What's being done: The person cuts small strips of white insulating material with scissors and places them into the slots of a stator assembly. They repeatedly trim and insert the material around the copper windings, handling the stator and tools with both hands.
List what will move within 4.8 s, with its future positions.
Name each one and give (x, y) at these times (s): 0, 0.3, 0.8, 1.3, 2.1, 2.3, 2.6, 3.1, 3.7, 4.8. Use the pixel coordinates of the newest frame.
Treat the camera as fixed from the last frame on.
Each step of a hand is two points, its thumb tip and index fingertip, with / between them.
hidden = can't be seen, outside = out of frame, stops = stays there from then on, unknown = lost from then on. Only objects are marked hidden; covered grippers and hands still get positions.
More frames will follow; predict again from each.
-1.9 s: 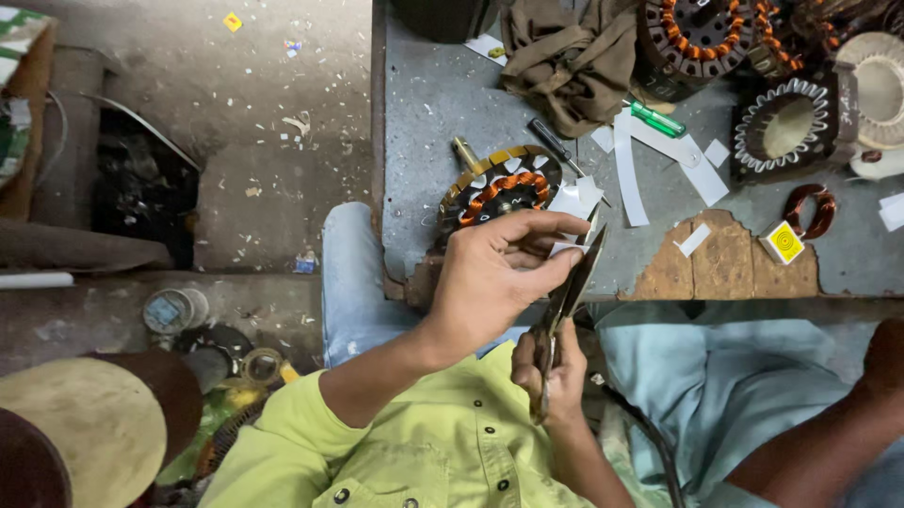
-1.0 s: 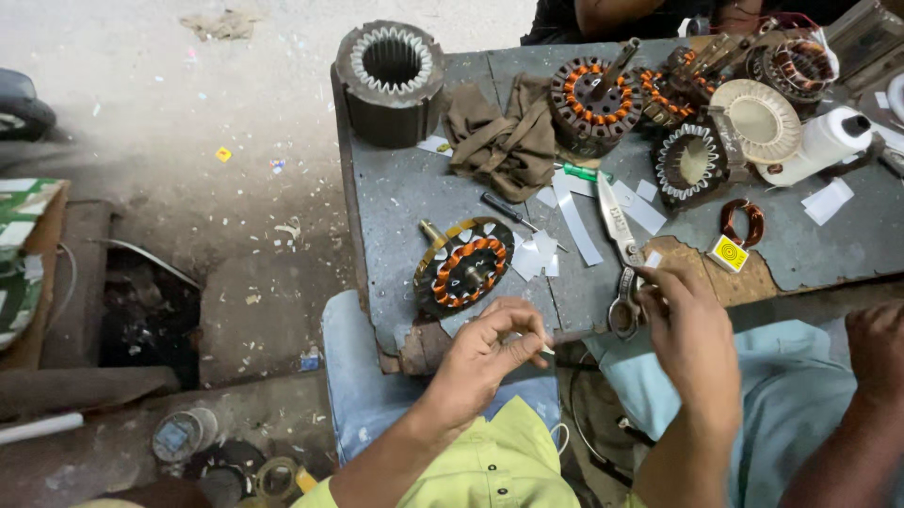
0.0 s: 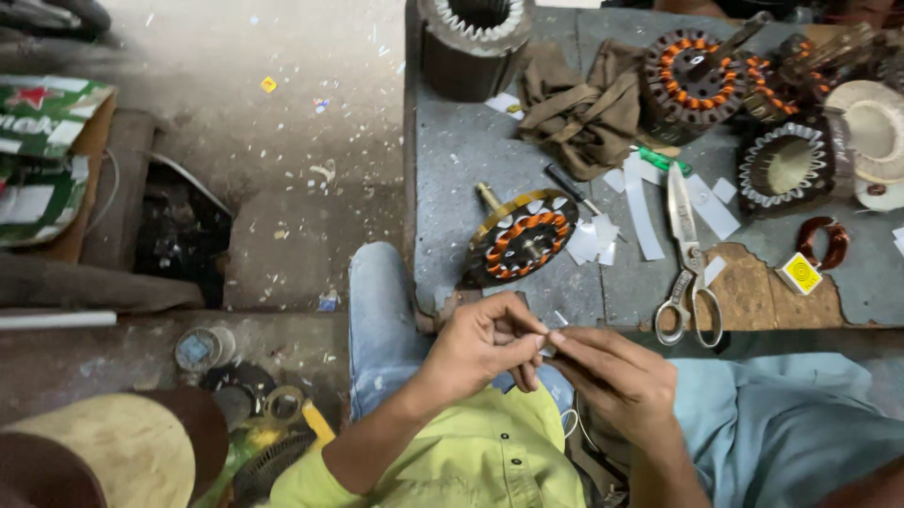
large metal scissors: (689, 254) (689, 254) (689, 254) (689, 254) (689, 254) (689, 254) (689, 254) (689, 254) (689, 254) (585, 341)
small white insulation piece: (548, 337) (577, 316) (516, 233) (515, 226) hidden hidden hidden hidden hidden hidden
small white insulation piece: hidden hidden hidden hidden hidden hidden (603, 263) (612, 299) (550, 329) (586, 286)
left hand: (539, 339)/(539, 335) (487, 279)/(477, 267) (489, 240)/(498, 220) (492, 234)/(506, 216) (491, 235)/(485, 215) (492, 229)/(482, 208) (484, 235)/(475, 213) (485, 229)/(474, 209) (547, 335)/(549, 316) (589, 291)/(592, 265)
right hand: (559, 362)/(564, 334) (581, 318)/(594, 303) (527, 245)/(533, 230) (515, 234)/(529, 213) (643, 268)/(651, 256) (603, 271)/(613, 256) (622, 326)/(610, 276) (606, 351)/(615, 304) (659, 331)/(666, 311) (566, 398)/(568, 325)

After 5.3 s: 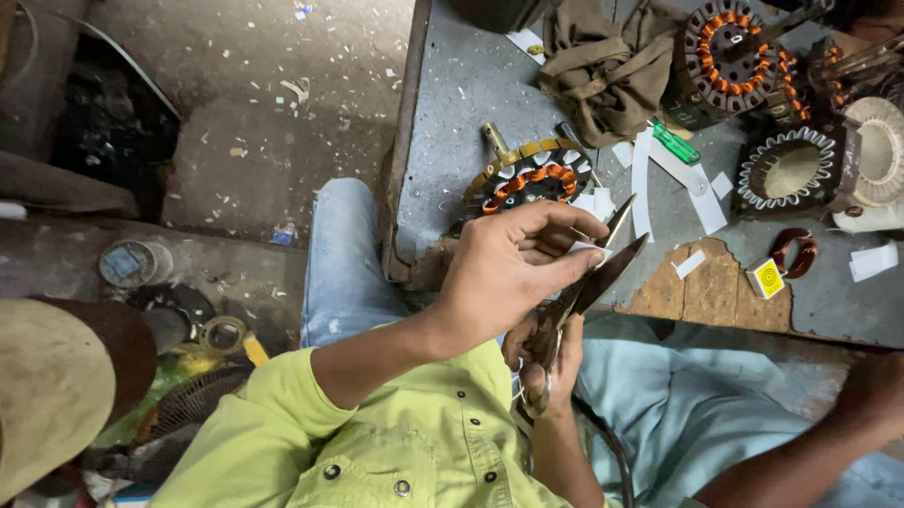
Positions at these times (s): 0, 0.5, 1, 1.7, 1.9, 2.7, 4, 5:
large metal scissors: (568, 301) (571, 297) (669, 260) (663, 234) stops
small white insulation piece: (589, 251) (588, 244) (572, 284) (589, 297) (575, 288) hidden (521, 172) hidden
left hand: (593, 256)/(599, 229) (595, 254)/(605, 225) (566, 288)/(574, 276) (575, 291)/(584, 287) (563, 295)/(572, 283) (512, 250)/(510, 232) (496, 188)/(508, 164) (485, 186)/(494, 150)
right hand: (534, 380)/(556, 287) (521, 341)/(552, 291) (622, 301)/(685, 259) (583, 305)/(602, 293) (577, 305)/(590, 289) (524, 248)/(528, 229) (527, 181)/(542, 163) (542, 199)/(552, 180)

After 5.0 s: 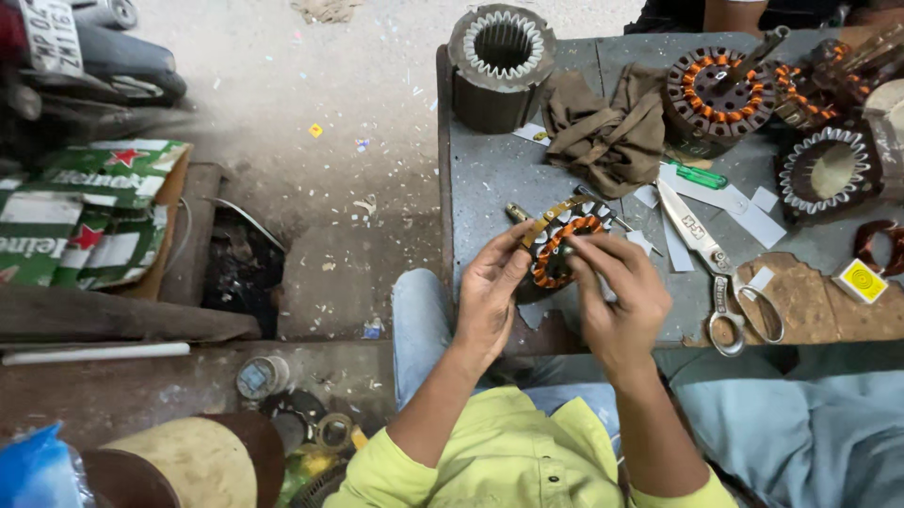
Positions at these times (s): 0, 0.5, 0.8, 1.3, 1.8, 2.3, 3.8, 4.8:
large metal scissors: (716, 260) (716, 260) (716, 260) (716, 260) (716, 260) (716, 260) (658, 397) (639, 370)
flat stator with orange windings and shaft: (562, 243) (549, 254) (537, 260) (548, 254) (549, 275) (556, 253) stops
left hand: (525, 257)/(526, 225) (494, 266)/(497, 242) (478, 271)/(480, 248) (494, 260)/(499, 235) (500, 273)/(504, 252) (514, 308)/(489, 291) (636, 323)/(636, 302) (644, 329)/(644, 295)
right hand: (577, 257)/(580, 239) (613, 314)/(615, 308) (605, 317)/(606, 310) (605, 283)/(628, 258) (616, 297)/(620, 283) (639, 295)/(652, 286) (628, 449)/(643, 391) (604, 421)/(626, 368)

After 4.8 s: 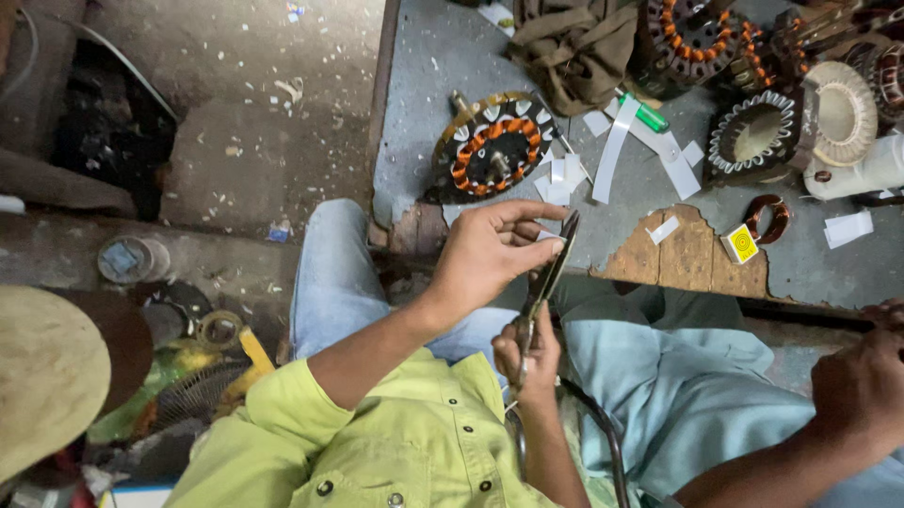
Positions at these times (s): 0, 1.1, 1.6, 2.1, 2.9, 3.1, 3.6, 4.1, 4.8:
large metal scissors: (538, 294) (626, 193) stops
small white insulation piece: (551, 238) (516, 259) (485, 284) (490, 278) (507, 183) (484, 135) hidden hidden hidden
left hand: (555, 246)/(563, 215) (500, 266)/(506, 256) (479, 288)/(478, 280) (484, 278)/(482, 272) (455, 143)/(465, 122) (463, 135)/(476, 115) (451, 139)/(470, 123) (452, 142)/(466, 121) (462, 133)/(461, 113)
right hand: (496, 335)/(527, 292) (525, 282)/(535, 264) (497, 295)/(499, 282) (499, 299)/(498, 276) (510, 189)/(525, 173) (493, 143)/(505, 125) (477, 132)/(488, 120) (479, 133)/(493, 121) (581, 210)/(596, 198)

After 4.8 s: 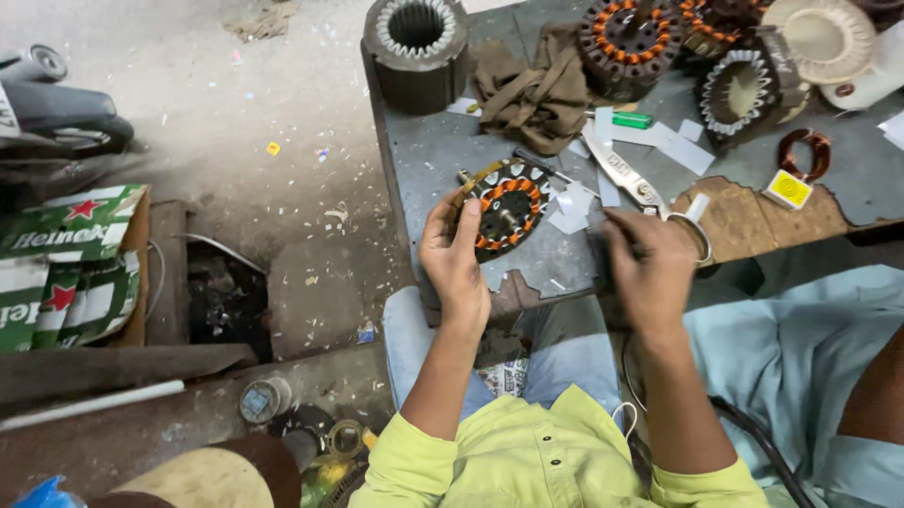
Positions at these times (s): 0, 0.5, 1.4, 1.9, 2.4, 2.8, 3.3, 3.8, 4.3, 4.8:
large metal scissors: (646, 195) (646, 195) (689, 220) (595, 338) (597, 319) (632, 288) (654, 187) stops
small white insulation piece: hidden (567, 238) (562, 287) (578, 270) (573, 264) (569, 266) (568, 299) (574, 289) (548, 319) (570, 304)
left hand: (472, 207)/(465, 192) (521, 282)/(503, 256) (555, 293)/(556, 275) (580, 270)/(573, 243) (580, 268)/(575, 241) (570, 274)/(570, 252) (560, 292)/(564, 290) (564, 298)/(563, 285) (545, 323)/(540, 319) (510, 286)/(509, 276)
right hand: (605, 225)/(614, 209) (578, 248)/(580, 225) (678, 257)/(705, 218) (578, 389)/(588, 328) (573, 370)/(583, 319) (609, 351)/(632, 281) (666, 240)/(668, 196) (588, 302)/(584, 281) (564, 323)/(555, 307) (580, 312)/(579, 293)

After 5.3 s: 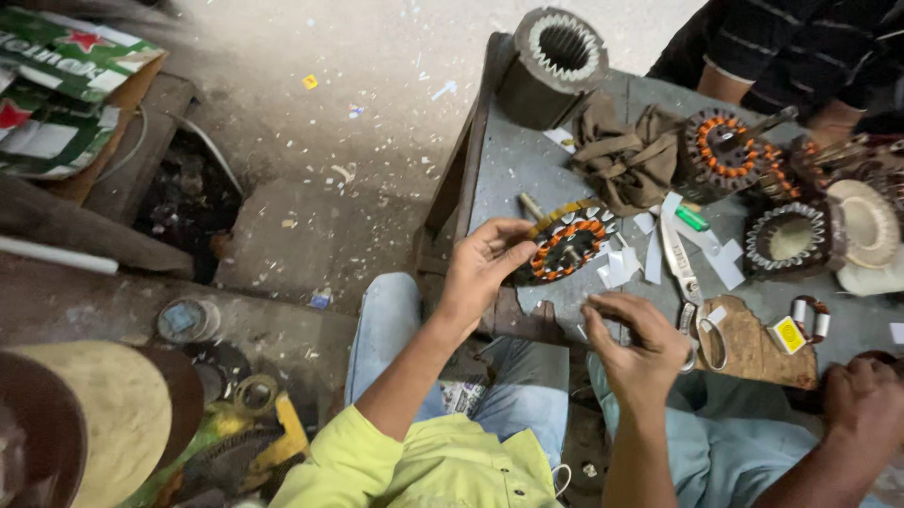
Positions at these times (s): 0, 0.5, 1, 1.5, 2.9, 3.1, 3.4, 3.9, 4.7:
large metal scissors: (689, 286) (689, 286) (689, 286) (689, 286) (686, 304) (684, 309) (690, 376) (586, 395) (631, 365)
small white insulation piece: (585, 305) (565, 230) hidden hidden hidden hidden hidden hidden hidden
small white insulation piece: hidden hidden hidden hidden (546, 353) (580, 358) (605, 347) (620, 336) (610, 340)
left hand: (529, 250)/(532, 230) (540, 244)/(553, 228) (536, 244)/(545, 226) (516, 242)/(527, 222) (540, 351)/(541, 338) (570, 357)/(572, 344) (598, 350)/(602, 334) (624, 340)/(628, 317) (604, 341)/(607, 326)
right hand: (588, 309)/(599, 296) (568, 237)/(577, 227) (565, 239)/(577, 228) (652, 276)/(660, 263) (677, 367)/(695, 335) (673, 363)/(712, 330) (654, 395)/(699, 375) (577, 457)/(578, 384) (596, 412)/(627, 365)

